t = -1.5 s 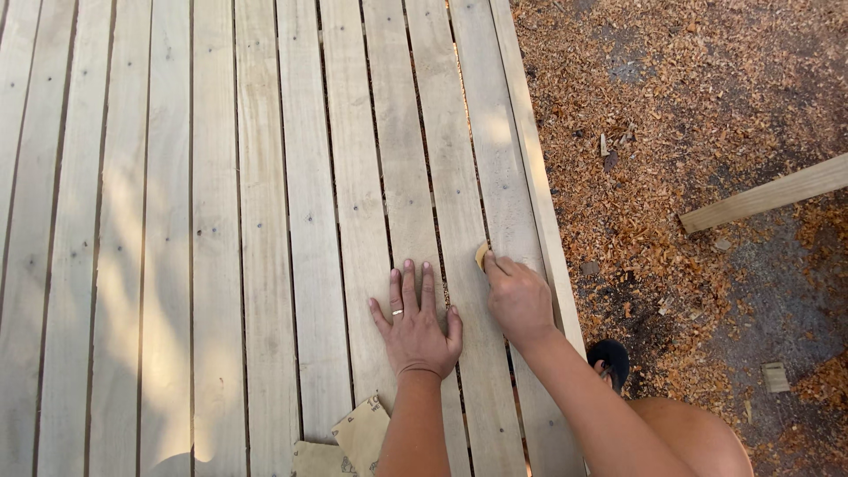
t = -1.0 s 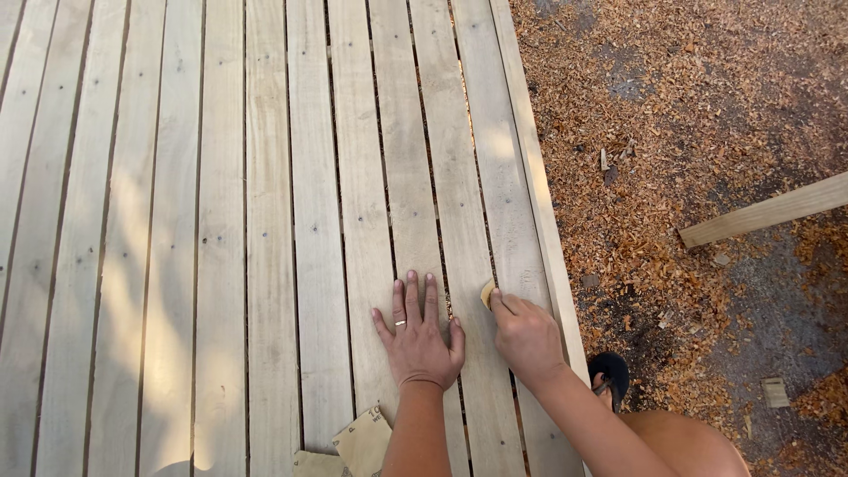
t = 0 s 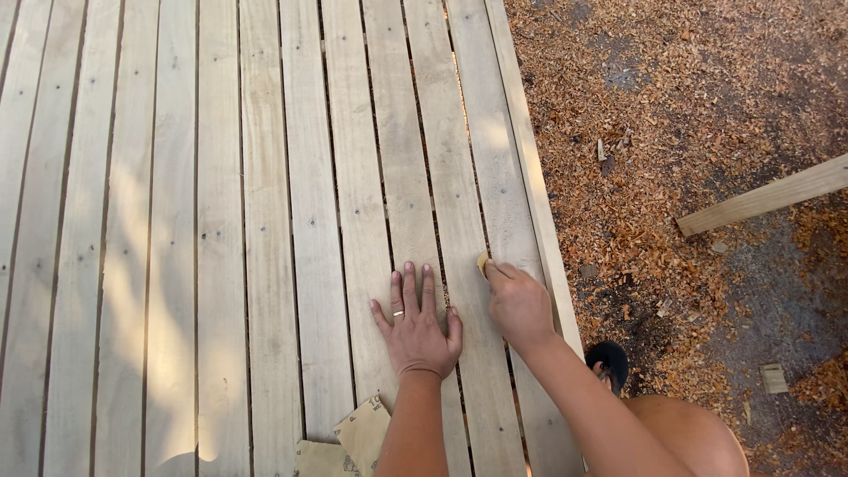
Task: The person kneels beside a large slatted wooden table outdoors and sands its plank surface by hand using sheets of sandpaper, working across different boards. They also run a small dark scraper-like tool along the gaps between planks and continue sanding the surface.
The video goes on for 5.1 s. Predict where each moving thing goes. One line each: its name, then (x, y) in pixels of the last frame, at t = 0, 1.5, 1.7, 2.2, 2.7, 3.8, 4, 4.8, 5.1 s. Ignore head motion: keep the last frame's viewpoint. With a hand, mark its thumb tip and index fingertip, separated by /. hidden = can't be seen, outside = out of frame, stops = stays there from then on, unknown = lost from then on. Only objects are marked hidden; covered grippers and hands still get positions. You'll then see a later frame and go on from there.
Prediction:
tan sandpaper sheet with dark grit side: (482, 264) (471, 320) (455, 318) (453, 296) (455, 310) (452, 260) (454, 285) (454, 287) (453, 307)
left hand: (450, 312)/(425, 267) (403, 308)/(384, 273) (395, 328)/(360, 295) (408, 334)/(369, 300) (410, 334)/(372, 300) (410, 330)/(372, 297) (410, 331)/(372, 298) (409, 332)/(371, 298) (406, 324)/(369, 290)
right hand: (496, 279)/(487, 260) (477, 296)/(477, 291) (460, 294)/(468, 303) (448, 273)/(450, 275) (453, 293)/(456, 295) (457, 276)/(458, 276) (456, 283)/(453, 274) (461, 296)/(452, 277) (459, 311)/(450, 295)

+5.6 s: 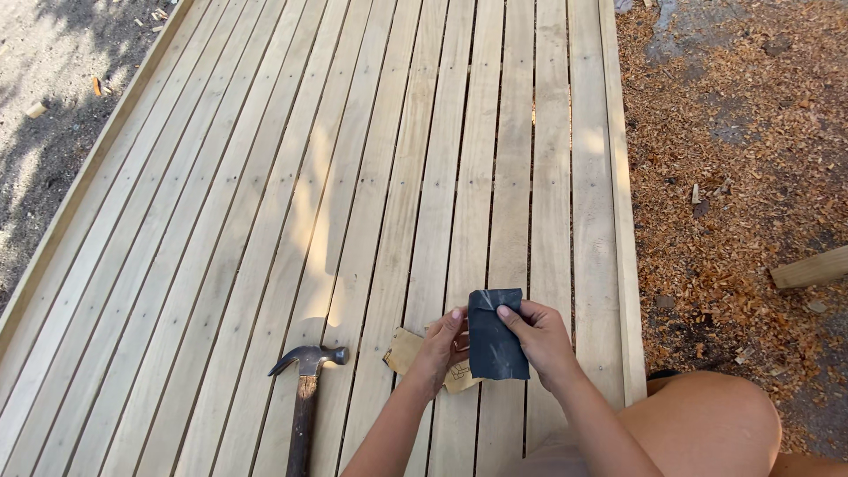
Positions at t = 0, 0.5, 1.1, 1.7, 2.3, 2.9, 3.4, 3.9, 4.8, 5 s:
tan sandpaper sheet with dark grit side: (497, 334) (379, 277) (395, 296) (392, 273) (397, 275) (393, 299) (395, 283) (396, 275) (393, 303) (398, 276)
left hand: (462, 314)/(470, 309) (379, 290)/(377, 281) (409, 305)/(377, 287) (405, 274)/(390, 274) (407, 276)/(400, 282) (402, 292)/(395, 296) (403, 281)/(395, 288) (401, 280)/(394, 287) (401, 290)/(396, 295) (402, 280)/(397, 284)
right hand: (501, 312)/(491, 314) (465, 319)/(468, 307) (442, 311)/(444, 282) unknown

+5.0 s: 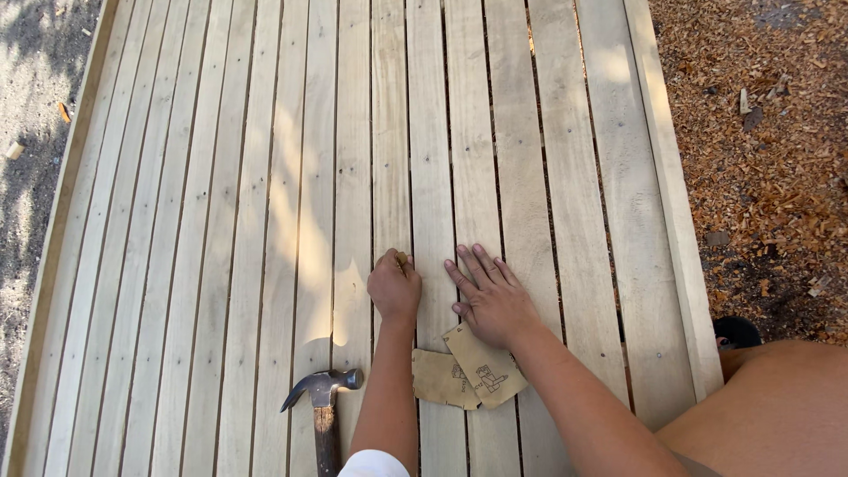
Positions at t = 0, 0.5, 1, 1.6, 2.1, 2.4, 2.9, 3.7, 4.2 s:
tan sandpaper sheet with dark grit side: (401, 261) (403, 247) (406, 381) (375, 441) stops
tan sandpaper sheet: (485, 367) (485, 367) (454, 353) (438, 473) (440, 476) (422, 429) (525, 300) (480, 328) (499, 359)
claw hammer with wooden handle: (325, 416) (325, 416) (325, 416) (328, 399) (317, 390) (318, 392) (332, 403) (331, 427) (331, 427)
left hand: (407, 263)/(402, 270) (410, 246)/(405, 249) (420, 351)/(406, 351) (349, 403)/(314, 409) (331, 382)/(305, 381) (339, 388)/(309, 382) (359, 393)/(317, 398) (418, 264)/(389, 240) (422, 268)/(393, 241)
right hand: (453, 303)/(447, 260) (457, 300)/(448, 259) (464, 343)/(462, 288) (453, 428)/(449, 404) (466, 452)/(434, 400) (451, 383)/(447, 373) (496, 323)/(533, 265) (491, 348)/(464, 325) (504, 356)/(478, 324)

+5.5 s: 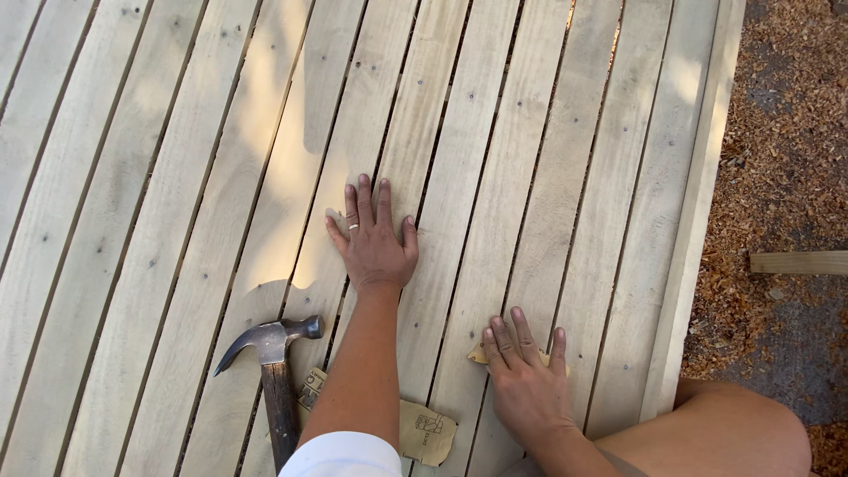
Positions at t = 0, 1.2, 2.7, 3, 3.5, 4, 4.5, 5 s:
tan sandpaper sheet: (517, 360) (504, 271) stops
left hand: (406, 221)/(383, 181) (400, 209)/(374, 173) (452, 302)/(450, 299) (426, 281)/(421, 278) (412, 286)/(407, 284) (417, 300)/(414, 294) (410, 301)/(407, 288) (415, 295)/(410, 297)
right hand: (503, 374)/(488, 333) (487, 306)/(483, 272) (510, 291)/(504, 274) stops

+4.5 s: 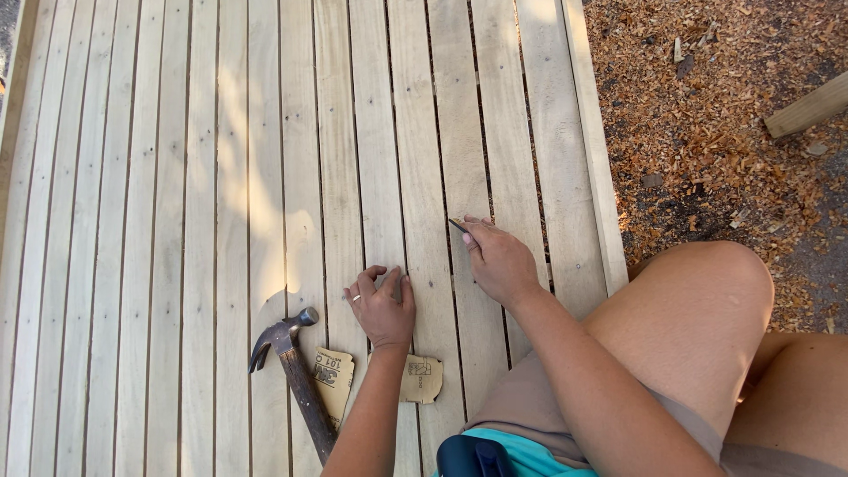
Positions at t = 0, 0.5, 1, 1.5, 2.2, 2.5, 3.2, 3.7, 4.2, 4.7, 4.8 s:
tan sandpaper sheet: (460, 227) (460, 225) (466, 216) (472, 285) (456, 150) (433, 126) (427, 19) (490, 198) (477, 63) (481, 100) (465, 22)
left hand: (404, 279)/(398, 269) (409, 274)/(405, 277) (431, 299)/(427, 271) (387, 228)/(359, 202) (388, 182)/(369, 159) (388, 183)/(370, 160) (394, 186)/(369, 162) (393, 186)/(367, 160) (392, 188)/(367, 163) (394, 195)/(368, 171) (394, 195)/(368, 171)
right hand: (467, 235)/(463, 227) (467, 233)/(462, 225) (471, 226)/(466, 215) (464, 297)/(442, 271) (438, 171)/(433, 148) (412, 165)/(412, 130) (390, 57)/(409, 21) (465, 238)/(473, 188) (446, 109)/(466, 64) (444, 148)/(468, 102) (424, 66)/(451, 22)

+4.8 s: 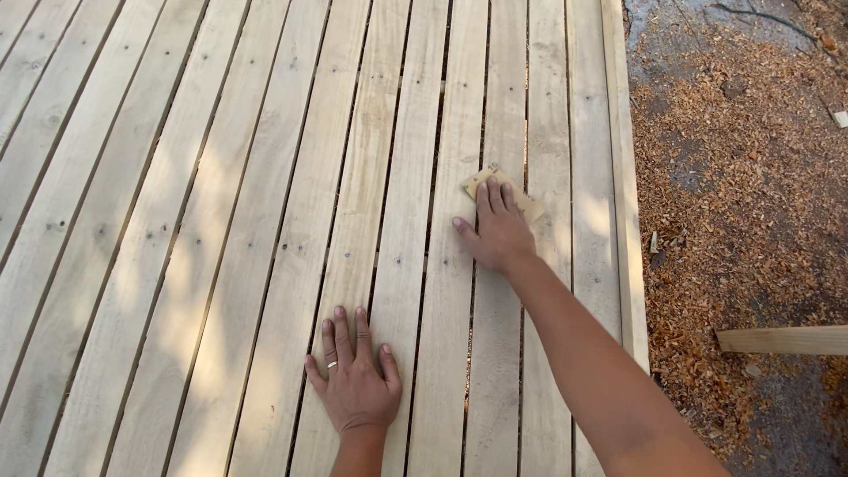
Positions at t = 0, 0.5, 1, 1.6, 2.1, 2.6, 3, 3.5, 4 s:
tan sandpaper sheet: (502, 195) outside (555, 186) (548, 382) (584, 274) (581, 265) (586, 156) (577, 303) (576, 167)
left hand: (382, 346)/(358, 309) (384, 342)/(358, 305) (379, 348)/(354, 310) (376, 347)/(353, 308) (375, 346)/(351, 309) (414, 331)/(388, 294) stops
right hand: (451, 221)/(485, 184) outside/(512, 435) (498, 207)/(539, 173) (493, 423)/(534, 374) (525, 299)/(569, 265) (527, 294)/(578, 264) (530, 181)/(574, 153) (530, 339)/(563, 305) (553, 185)/(569, 168)

